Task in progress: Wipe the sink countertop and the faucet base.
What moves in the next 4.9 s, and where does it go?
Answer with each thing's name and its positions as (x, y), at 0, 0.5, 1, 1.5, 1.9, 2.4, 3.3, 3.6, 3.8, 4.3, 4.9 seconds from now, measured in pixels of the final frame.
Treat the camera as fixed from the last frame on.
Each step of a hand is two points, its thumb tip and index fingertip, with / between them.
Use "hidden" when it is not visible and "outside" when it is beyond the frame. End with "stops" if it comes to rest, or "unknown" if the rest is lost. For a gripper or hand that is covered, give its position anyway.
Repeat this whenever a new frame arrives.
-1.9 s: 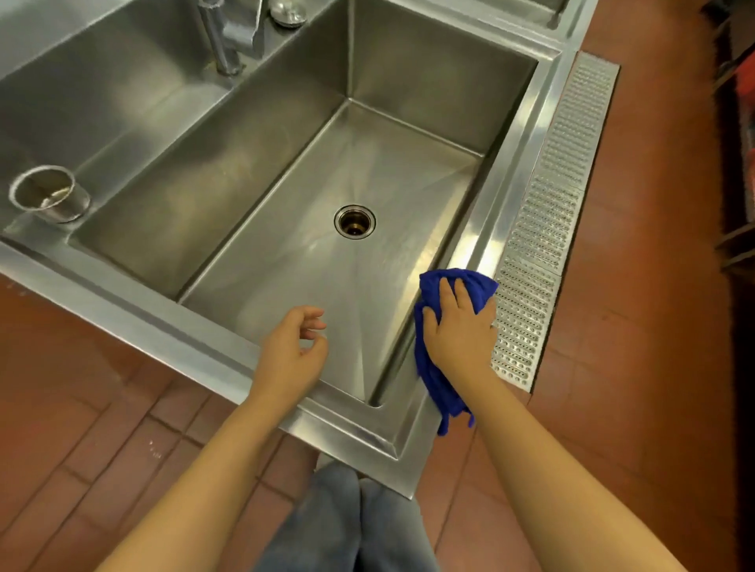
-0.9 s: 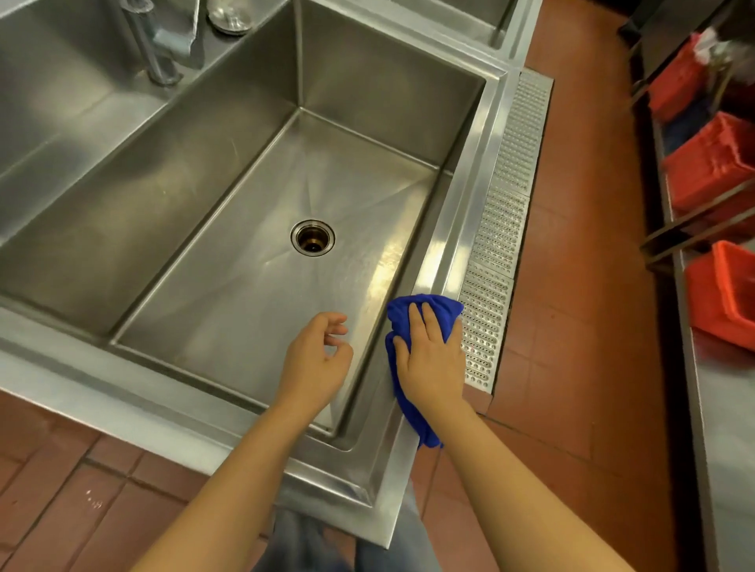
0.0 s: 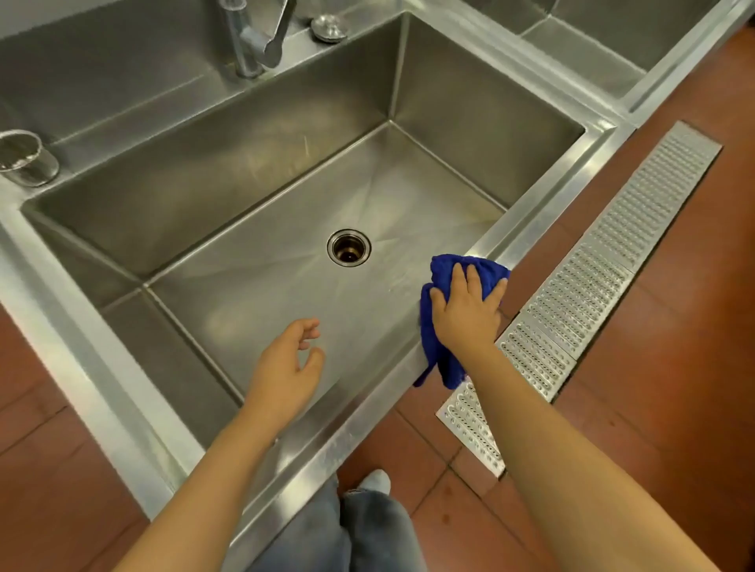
blue cleaning cloth: (458, 301) (469, 295) (477, 285) (509, 243) (551, 205) (554, 200) (609, 138) (610, 130) (613, 128) (608, 119) (555, 94)
left hand: (314, 348)/(319, 320) (365, 303)/(363, 277) (379, 288)/(376, 267) (431, 258)/(422, 236) (457, 242)/(447, 224) (489, 191)/(479, 176) (532, 138)/(519, 129) (539, 133)/(525, 124) (541, 124)/(528, 114) (512, 121)/(498, 113) (505, 116)/(485, 111)
right hand: (436, 287)/(462, 265) (451, 278)/(467, 264) (457, 273)/(466, 261) (492, 244)/(495, 235) (539, 194)/(544, 182) (544, 189)/(546, 183) (602, 138)/(591, 137) (590, 126)/(574, 121) (592, 127)/(578, 118) (567, 114)/(558, 92) (519, 83)/(506, 71)

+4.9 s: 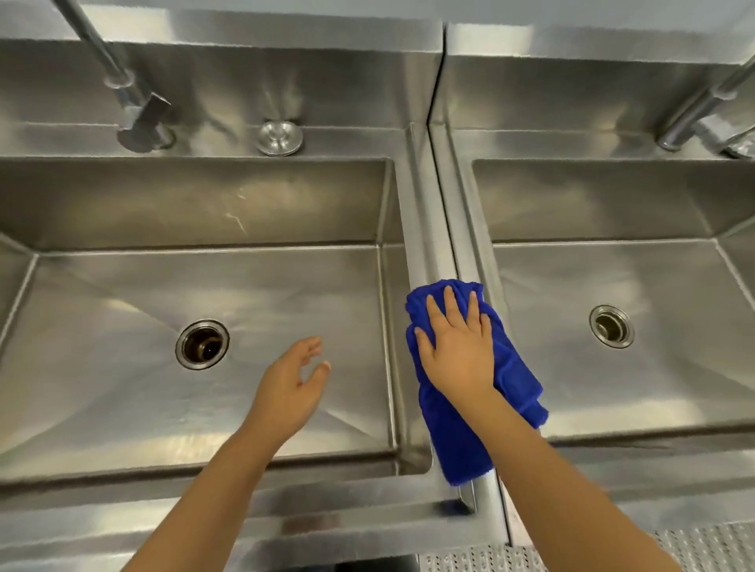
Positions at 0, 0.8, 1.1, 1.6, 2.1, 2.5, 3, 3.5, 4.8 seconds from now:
blue cleaning cloth: (466, 375) (469, 383) (459, 338) (458, 322) (449, 303) (440, 246) (429, 189) (427, 180) (341, 154)
round metal drain stopper: (280, 138) (280, 138) (280, 138) (280, 138) (280, 138) (280, 138) (280, 138) (280, 138) (227, 184)
left hand: (323, 364)/(322, 336) (329, 354)/(326, 327) (323, 350)/(320, 323) (313, 336)/(311, 311) (327, 279)/(321, 256) (328, 234)/(318, 203) (341, 211)/(332, 183) (320, 183)/(314, 157) (234, 175)/(220, 189)
right hand: (420, 328)/(432, 298) (420, 347)/(433, 320) (415, 300)/(428, 267) (417, 289)/(429, 257) (413, 272)/(425, 242) (405, 220)/(416, 193) (397, 161)/(407, 138) (398, 148)/(404, 129) (332, 148)/(331, 130)

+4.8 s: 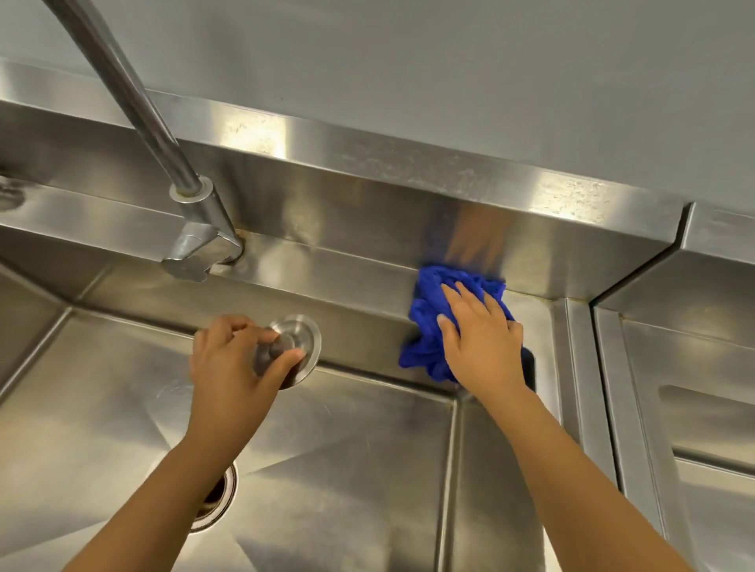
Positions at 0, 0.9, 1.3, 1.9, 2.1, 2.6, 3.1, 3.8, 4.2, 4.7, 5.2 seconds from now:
blue cleaning cloth: (454, 321) (343, 295) (388, 310) (402, 194) (281, 171) (358, 181) (619, 250) (595, 260) (613, 269) (542, 244) (452, 242)
round metal drain stopper: (288, 350) (210, 364) (210, 357) (211, 351) (206, 354) (219, 358) (297, 352) (361, 355) (370, 359) (358, 355) (300, 361)
left hand: (301, 349)/(277, 346) (226, 357)/(200, 360) (217, 354)/(201, 351) (214, 348)/(202, 344) (207, 352)/(198, 348) (230, 356)/(208, 355) (306, 352)/(288, 348) (384, 358)/(351, 349) (385, 363)/(362, 353) (378, 357)/(349, 349) (309, 360)/(295, 357)
right hand: (445, 313)/(448, 282) (304, 298)/(306, 251) (363, 314)/(359, 272) (388, 209)/(383, 123) (279, 196)/(243, 110) (350, 208)/(326, 123) (600, 263)/(625, 182) (568, 280)/(594, 197) (607, 316)/(617, 238) (527, 292)/(512, 216) (441, 272)/(400, 226)

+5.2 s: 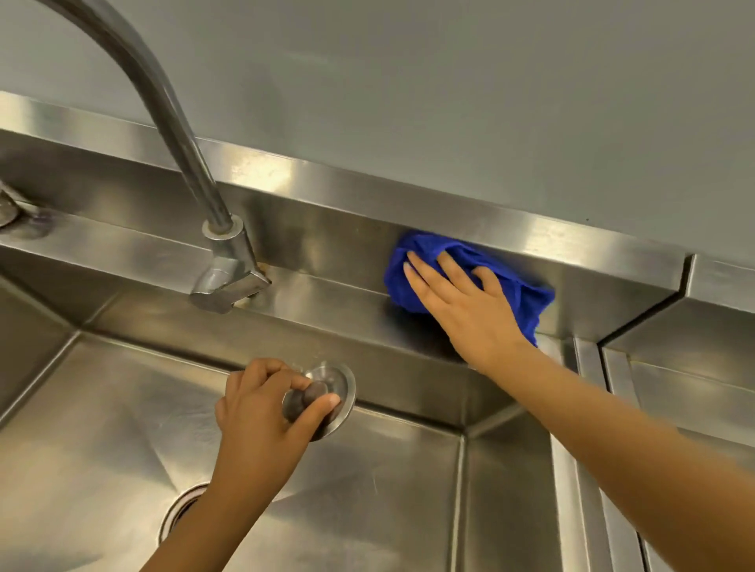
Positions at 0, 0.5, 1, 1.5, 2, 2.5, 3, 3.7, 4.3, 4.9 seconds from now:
blue cleaning cloth: (466, 283) (345, 256) (402, 292) (411, 295) (537, 311) (672, 365) (637, 391) (639, 414) outside outside
round metal drain stopper: (320, 397) (269, 391) (273, 389) (322, 382) (375, 385) (423, 378) (432, 355) (433, 331) (441, 326) (441, 326)
left hand: (331, 397)/(314, 393) (275, 387)/(259, 384) (281, 387)/(261, 383) (336, 380)/(314, 377) (401, 384)/(370, 380) (446, 375)/(422, 368) (452, 354)/(429, 337) (441, 333)/(424, 302) (102, 566)/(80, 447) outside
right hand: (455, 311)/(416, 266) (324, 274)/(290, 228) (379, 304)/(341, 274) (380, 309)/(346, 273) (528, 337)/(482, 289) (656, 395)/(620, 326) (591, 395)/(555, 339) (600, 441)/(574, 380) outside/(382, 479) outside

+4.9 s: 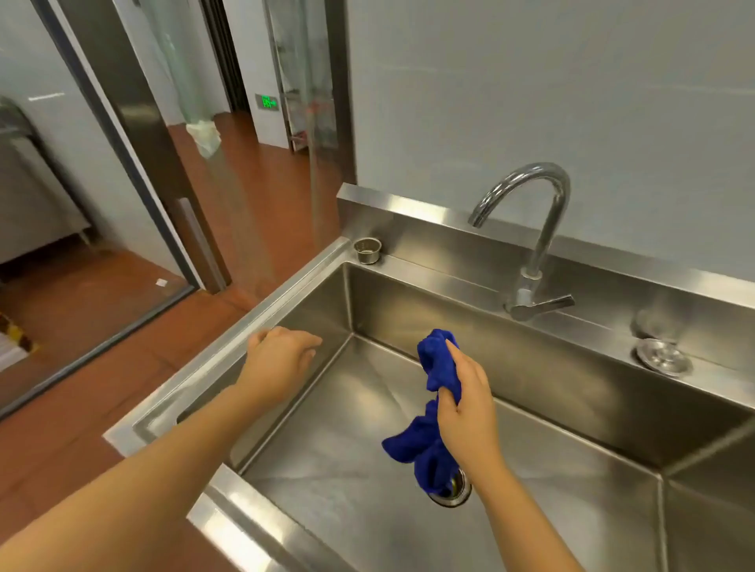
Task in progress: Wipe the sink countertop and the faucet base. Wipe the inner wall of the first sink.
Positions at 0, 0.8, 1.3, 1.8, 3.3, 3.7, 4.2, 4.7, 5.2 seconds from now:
blue cleaning cloth: (434, 413) (321, 359) (325, 342) (328, 277) (333, 307) (334, 323) (333, 304) (319, 297) (318, 309)
left hand: (310, 346)/(322, 339) (267, 296)/(263, 311) (315, 286)/(321, 270) (323, 270)/(331, 257) stops
right hand: (448, 395)/(439, 345) (331, 340)/(330, 316) (329, 335)/(341, 317) (329, 270)/(338, 258) (334, 301)/(336, 294) (336, 312)/(337, 307) (331, 300)/(333, 296) (312, 300)/(317, 292) (313, 315)/(319, 301)

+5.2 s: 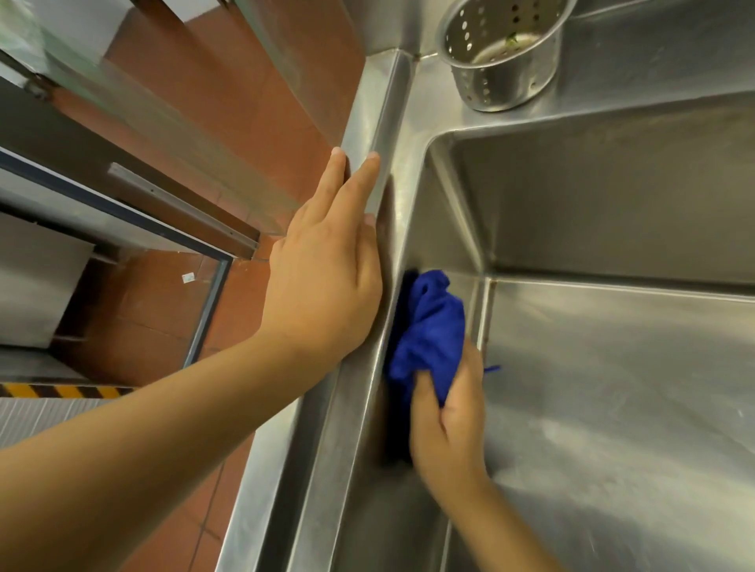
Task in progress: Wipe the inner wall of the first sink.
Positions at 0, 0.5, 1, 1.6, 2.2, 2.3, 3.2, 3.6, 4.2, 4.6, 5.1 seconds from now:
blue cleaning cloth: (429, 342) (448, 357) (453, 424) (389, 418) (446, 385) (462, 406) (477, 390) (433, 470) (359, 558) (398, 494) (425, 467)
left hand: (367, 213)/(372, 148) (368, 214)/(374, 147) (359, 240)/(346, 173) (333, 337)/(309, 262) (334, 341)/(308, 261) (334, 339)/(306, 262) (334, 337)/(305, 262) (335, 333)/(302, 262) (308, 472)/(275, 373) (302, 474)/(268, 373) (301, 476)/(270, 375)
right hand: (421, 359)/(419, 319) (437, 349)/(437, 317) (443, 405)/(442, 377) (367, 439)/(376, 383) (441, 373)/(438, 352) (456, 374)/(450, 372) (468, 356)/(472, 342) (424, 442)/(424, 438) outside/(348, 504) (381, 508)/(386, 467) (405, 473)/(404, 446)

